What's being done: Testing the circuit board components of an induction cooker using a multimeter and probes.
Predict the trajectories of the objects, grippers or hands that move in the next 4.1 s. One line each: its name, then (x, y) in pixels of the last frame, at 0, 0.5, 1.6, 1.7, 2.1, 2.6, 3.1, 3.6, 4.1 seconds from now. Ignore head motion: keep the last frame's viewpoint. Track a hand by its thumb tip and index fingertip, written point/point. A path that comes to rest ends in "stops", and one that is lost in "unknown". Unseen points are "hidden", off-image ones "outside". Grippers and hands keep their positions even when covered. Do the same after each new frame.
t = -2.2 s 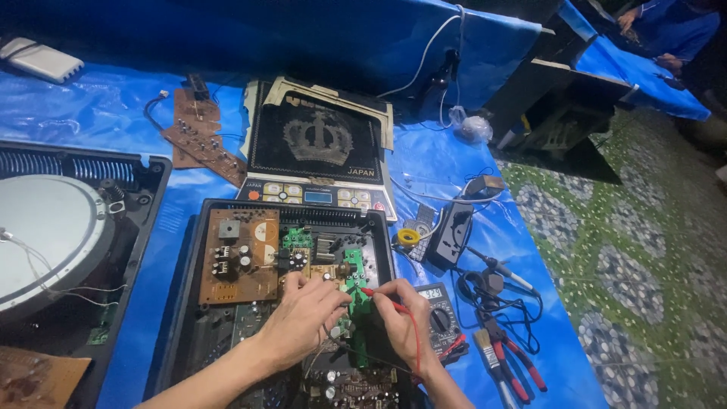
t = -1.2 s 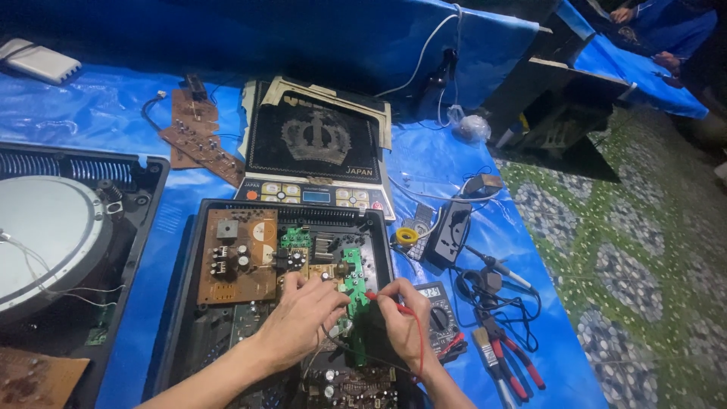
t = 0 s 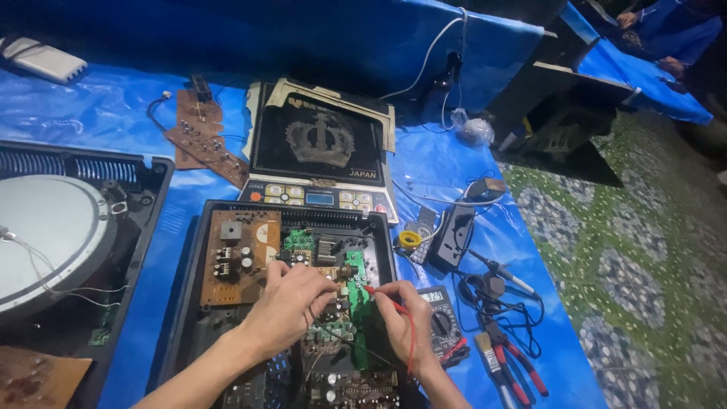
black multimeter probe: (316, 302) (304, 294) (297, 299) (297, 299) (294, 300) (294, 300) (293, 301) (293, 295) (300, 298)
left hand: (334, 296)/(333, 296) (324, 285)/(325, 286) (312, 289)/(315, 294) (311, 290)/(314, 293) (307, 296)/(310, 296) (307, 299)/(309, 298) (310, 301)/(310, 301) (312, 293)/(309, 291) (305, 299)/(315, 294)

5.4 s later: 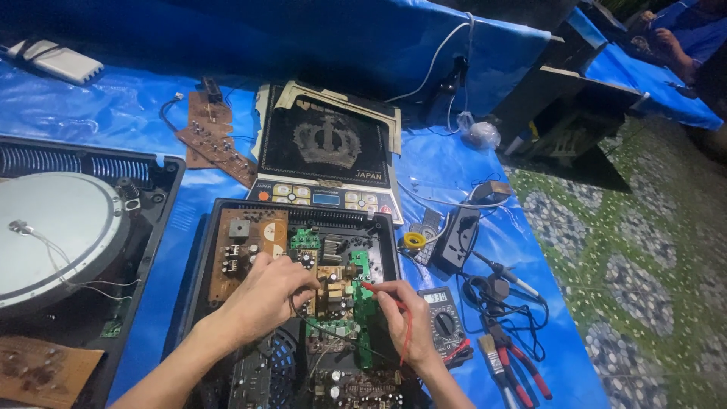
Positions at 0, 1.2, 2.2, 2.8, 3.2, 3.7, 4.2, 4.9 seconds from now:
red multimeter probe: (386, 297) (449, 294) (480, 297) stops
black multimeter probe: (296, 297) (416, 301) hidden hidden hidden hidden hidden hidden
thin metal screwdriver: hidden (423, 336) (423, 336) (423, 336) (423, 336) hidden hidden (394, 304)
left hand: (313, 296)/(316, 292) (424, 296)/(418, 283) (409, 273)/(453, 257) (374, 298)/(390, 276) (336, 336)/(355, 303) (322, 345)/(349, 304) (293, 332)/(317, 296) (326, 299)/(335, 276)
right hand: (380, 293)/(371, 290) (455, 296)/(422, 279) (499, 318)/(475, 281) (464, 346)/(468, 341) (473, 346)/(473, 339) (413, 314)/(412, 298) (425, 287)/(430, 267) (383, 292)/(383, 295)

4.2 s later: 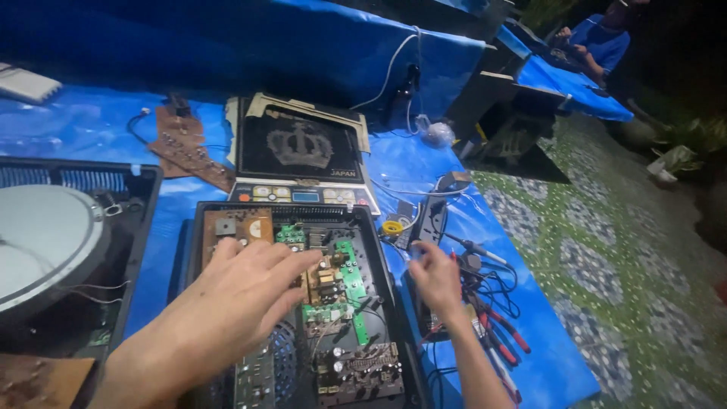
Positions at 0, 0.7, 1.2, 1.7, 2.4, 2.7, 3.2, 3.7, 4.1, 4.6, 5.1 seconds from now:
left hand: (302, 296)/(320, 261) (320, 283)/(325, 262) (325, 292)/(328, 266) (320, 302)/(333, 267) (317, 301)/(334, 277) stops
right hand: (410, 262)/(412, 244) (374, 267)/(374, 270) (377, 276)/(374, 276) (386, 273)/(381, 274) (392, 270)/(386, 276) (391, 270)/(387, 281) (394, 277)/(391, 289) (392, 274)/(390, 286) (387, 275)/(385, 287) stops

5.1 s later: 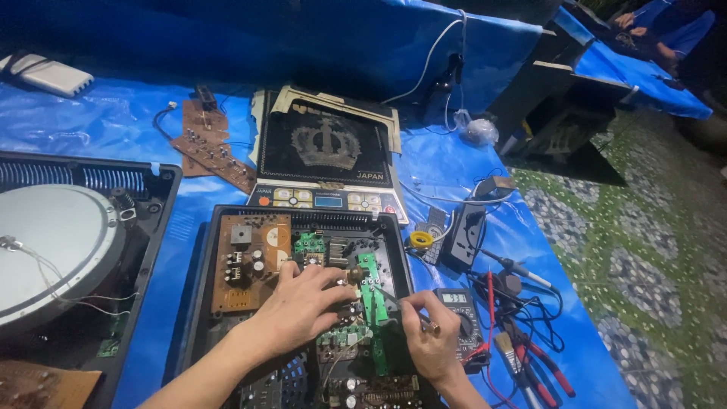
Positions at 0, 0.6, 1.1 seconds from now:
right hand: (407, 303)/(403, 314) (416, 301)/(410, 311) (421, 297)/(415, 318)

